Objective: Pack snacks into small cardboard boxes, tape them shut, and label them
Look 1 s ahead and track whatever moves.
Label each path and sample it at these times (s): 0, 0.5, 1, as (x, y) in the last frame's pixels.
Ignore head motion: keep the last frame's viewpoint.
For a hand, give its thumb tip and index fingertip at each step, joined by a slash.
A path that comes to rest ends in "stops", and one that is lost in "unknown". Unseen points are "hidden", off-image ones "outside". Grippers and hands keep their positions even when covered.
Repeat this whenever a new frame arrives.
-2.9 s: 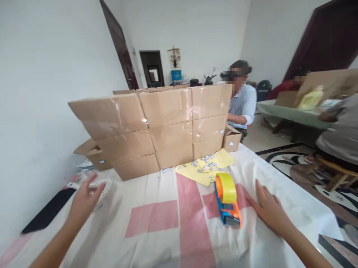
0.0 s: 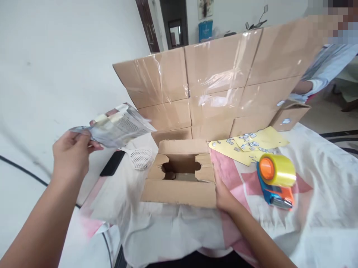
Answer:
small open cardboard box: (181, 173) (178, 172) (171, 187)
plastic snack packet: (116, 127) (186, 185) (184, 198)
left hand: (92, 134)/(93, 134) (163, 182)/(165, 180) (170, 197)/(167, 194)
right hand: (198, 199)/(211, 160) (199, 206)/(210, 164) (203, 182)/(192, 174)

